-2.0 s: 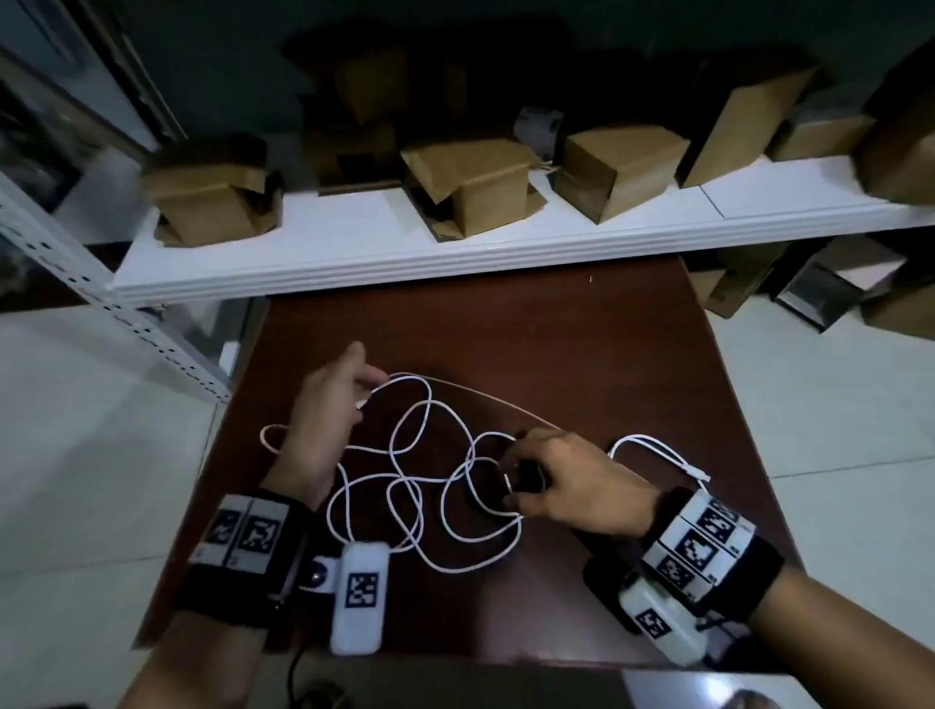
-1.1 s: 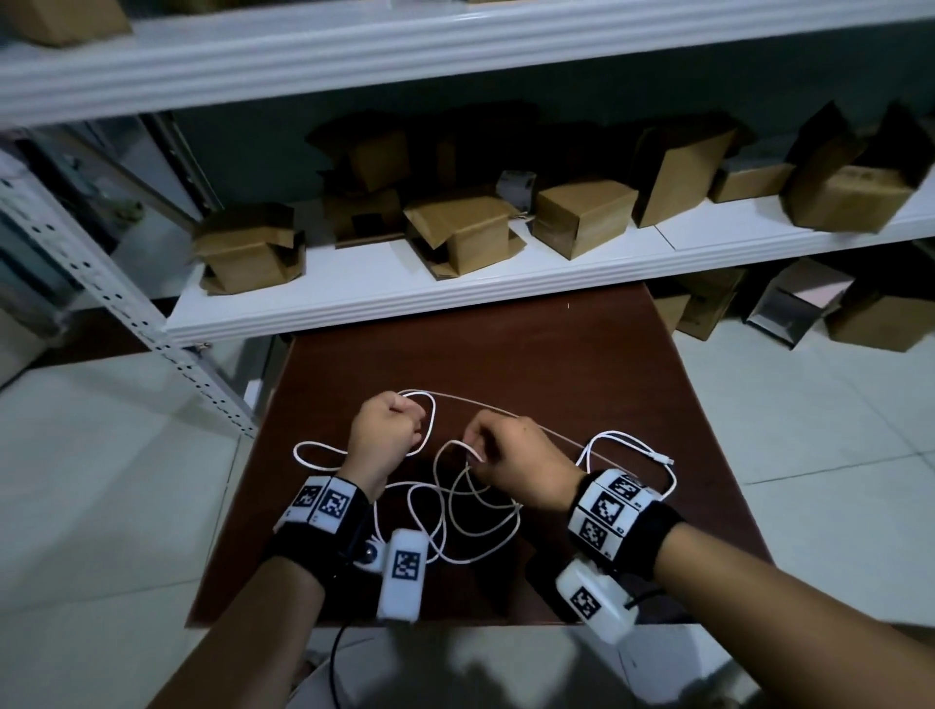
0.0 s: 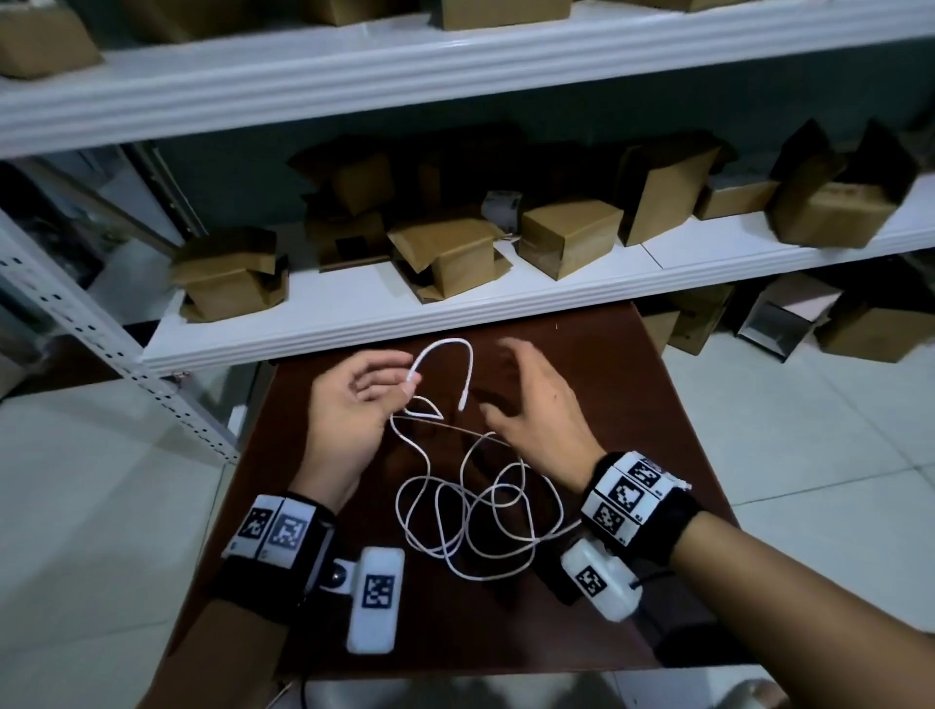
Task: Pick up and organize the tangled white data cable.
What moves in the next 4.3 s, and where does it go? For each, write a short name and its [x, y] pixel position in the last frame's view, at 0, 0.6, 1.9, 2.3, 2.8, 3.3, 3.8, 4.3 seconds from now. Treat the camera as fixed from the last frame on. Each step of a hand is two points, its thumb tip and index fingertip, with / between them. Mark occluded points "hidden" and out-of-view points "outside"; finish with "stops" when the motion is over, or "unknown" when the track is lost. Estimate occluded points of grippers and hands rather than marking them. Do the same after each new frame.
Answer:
white data cable: [424, 456] [446, 366] [457, 409] [460, 417] [471, 434] [466, 468] [462, 436] [459, 430]
left hand: [415, 389]/[407, 363] [429, 386]/[440, 399] [438, 378]/[461, 390] [446, 393]/[470, 415] [465, 419]/[472, 440] [482, 458]/[478, 469] [459, 405]/[452, 402] [429, 366]/[443, 376]
right hand: [486, 410]/[498, 348] [522, 336]/[521, 337] [486, 381]/[487, 369] [480, 389]/[482, 373] [476, 392]/[483, 399] [451, 412]/[463, 418] [472, 382]/[486, 409] [496, 343]/[504, 373]

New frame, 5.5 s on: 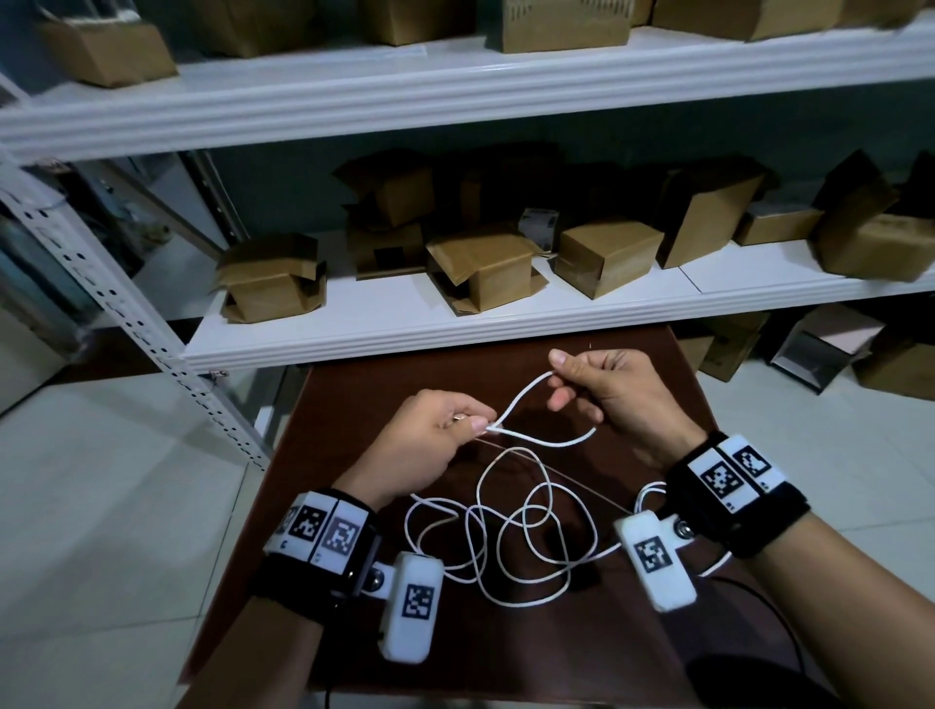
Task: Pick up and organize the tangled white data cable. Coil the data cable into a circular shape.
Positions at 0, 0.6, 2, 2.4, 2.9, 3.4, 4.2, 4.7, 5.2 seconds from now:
white data cable: [508, 433] [514, 444] [505, 410] [499, 428] [498, 406] [494, 402] [495, 401] [496, 406] [481, 408]
left hand: [484, 425]/[496, 425] [493, 413]/[487, 416] [506, 432]/[499, 414] [495, 396]/[499, 411] [461, 379]/[475, 378] [471, 380]/[482, 377] [478, 383]/[491, 379] [463, 383]/[471, 375] [445, 372]/[456, 360]
right hand: [556, 353]/[553, 385] [556, 349]/[559, 379] [516, 409]/[521, 410] [518, 415]/[523, 414] [514, 414]/[533, 407] [507, 399]/[529, 400] [500, 409]/[516, 414] [520, 400]/[519, 414] [496, 401]/[493, 418]

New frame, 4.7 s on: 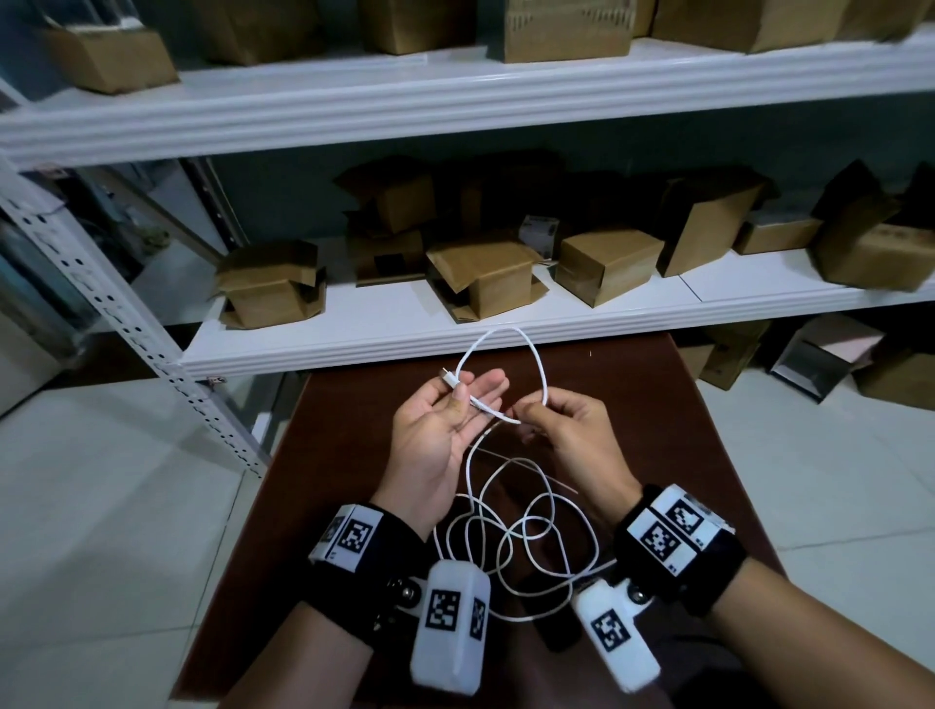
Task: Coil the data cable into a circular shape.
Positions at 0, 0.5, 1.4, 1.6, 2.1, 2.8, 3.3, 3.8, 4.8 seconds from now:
white data cable: [497, 415] [481, 417] [485, 425] [487, 423] [489, 424] [479, 423] [478, 423] [491, 412] [480, 424]
left hand: [464, 391]/[472, 383] [445, 380]/[456, 368] [454, 381]/[456, 361] [450, 369]/[459, 361] [450, 366]/[458, 364] [452, 391]/[447, 364] [454, 391]/[447, 364] [479, 385]/[505, 394] [438, 371]/[461, 391]
right hand: [521, 410]/[519, 424] [496, 410]/[493, 428] [507, 403]/[493, 427] [513, 404]/[498, 430] [519, 400]/[499, 421] [488, 440]/[487, 432] [489, 434]/[486, 444] [497, 421]/[490, 434] [510, 404]/[510, 428]

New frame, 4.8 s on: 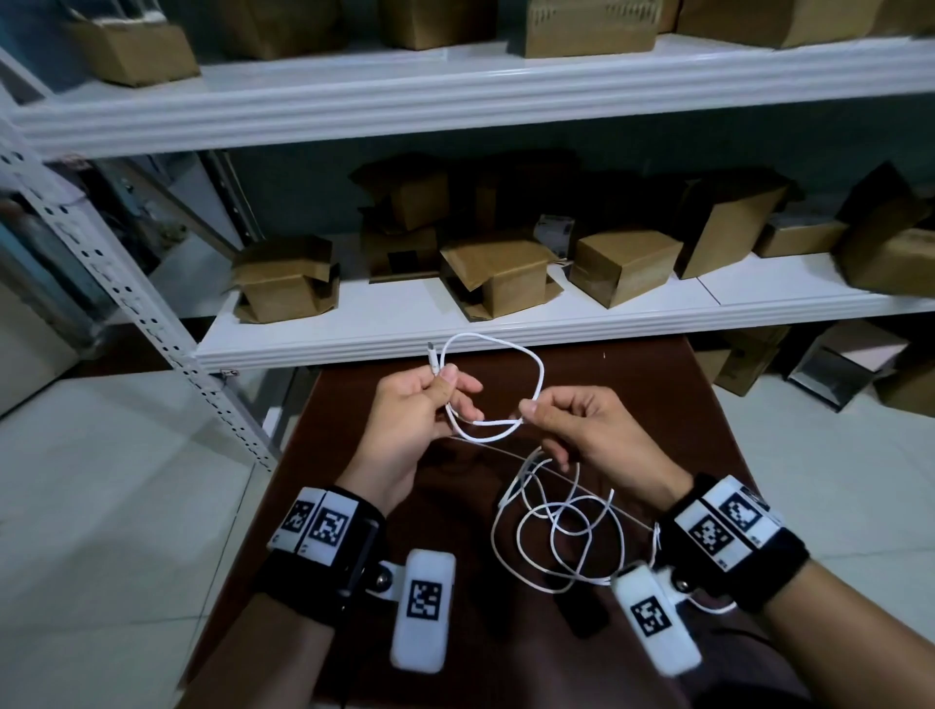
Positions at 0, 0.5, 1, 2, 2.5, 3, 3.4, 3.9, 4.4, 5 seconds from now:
white data cable: [494, 424] [509, 426] [513, 423] [500, 431] [496, 460] [475, 427] [474, 428] [493, 440] [526, 455] [520, 414]
left hand: [452, 369]/[475, 389] [480, 373]/[498, 379] [496, 388]/[505, 387] [446, 364]/[449, 376] [451, 388]/[444, 408] [401, 363]/[393, 380] [401, 372]/[389, 390] [422, 379]/[411, 390] [451, 380]/[453, 393] [462, 379]/[466, 398]
right hand: [525, 404]/[523, 428] [499, 453]/[508, 454] [501, 433]/[510, 449] [521, 420]/[506, 435] [526, 449]/[528, 472] [536, 421]/[541, 415] [509, 390]/[481, 407] [562, 382]/[552, 394] [555, 397]/[538, 393] [537, 398]/[521, 379]

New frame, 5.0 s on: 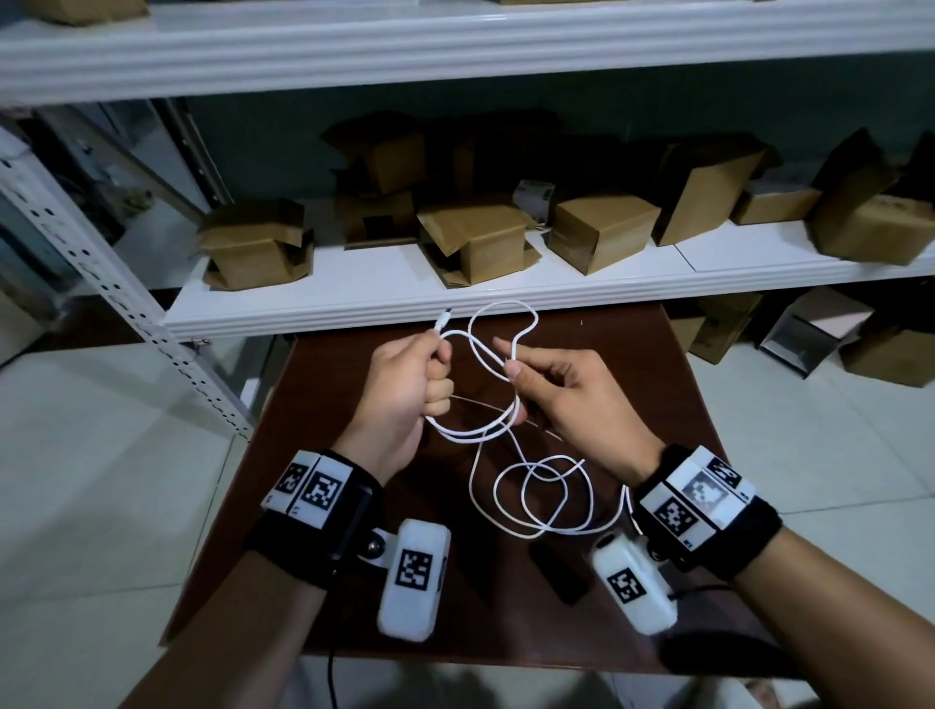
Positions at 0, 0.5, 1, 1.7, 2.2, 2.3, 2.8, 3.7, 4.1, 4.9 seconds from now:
white data cable: [492, 374] [486, 368] [483, 388] [493, 402] [493, 407] [491, 407] [495, 414] [493, 412] [475, 421] [503, 398]
left hand: [436, 341]/[438, 358] [435, 337]/[433, 355] [462, 359]/[463, 380] [484, 374]/[480, 405] [487, 378]/[476, 405] [489, 379]/[480, 406] [491, 371]/[481, 403] [490, 375]/[494, 390] [492, 354]/[487, 361] [487, 353]/[499, 386]
right hand: [508, 357]/[493, 339] [509, 360]/[490, 340] [488, 362]/[476, 376] [500, 363]/[490, 378] [498, 369]/[508, 393] [498, 376]/[503, 398] [501, 370]/[504, 401] [513, 368]/[519, 398] [499, 371]/[508, 399] [542, 336]/[541, 362]

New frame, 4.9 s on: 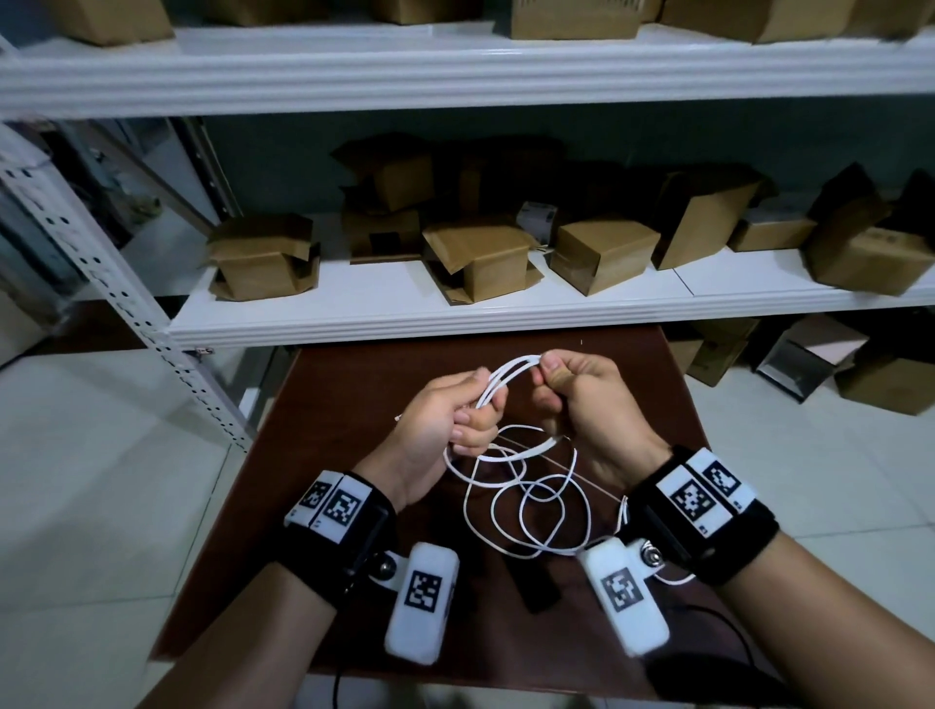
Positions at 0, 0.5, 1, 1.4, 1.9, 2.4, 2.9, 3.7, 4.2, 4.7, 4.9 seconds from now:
white data cable: [504, 417] [511, 419] [510, 466] [507, 476] [507, 436] [517, 460] [512, 453] [517, 446] [506, 469] [511, 432] [516, 430]
left hand: [489, 371]/[501, 405] [497, 379]/[495, 413] [514, 420]/[496, 450] [510, 418]/[493, 434] [491, 366]/[482, 401] [518, 398]/[498, 427] [497, 384]/[482, 417] [506, 387]/[484, 425] [499, 376]/[491, 424] [489, 379]/[483, 410] [496, 373]/[488, 408]
right hand: [543, 356]/[542, 382] [542, 359]/[543, 379] [531, 450]/[523, 458] [513, 423]/[533, 428] [527, 339]/[572, 383] [513, 391]/[514, 429] [504, 369]/[553, 404] [524, 421]/[547, 437] [490, 402]/[521, 431] [521, 354]/[565, 383] [532, 362]/[544, 376]

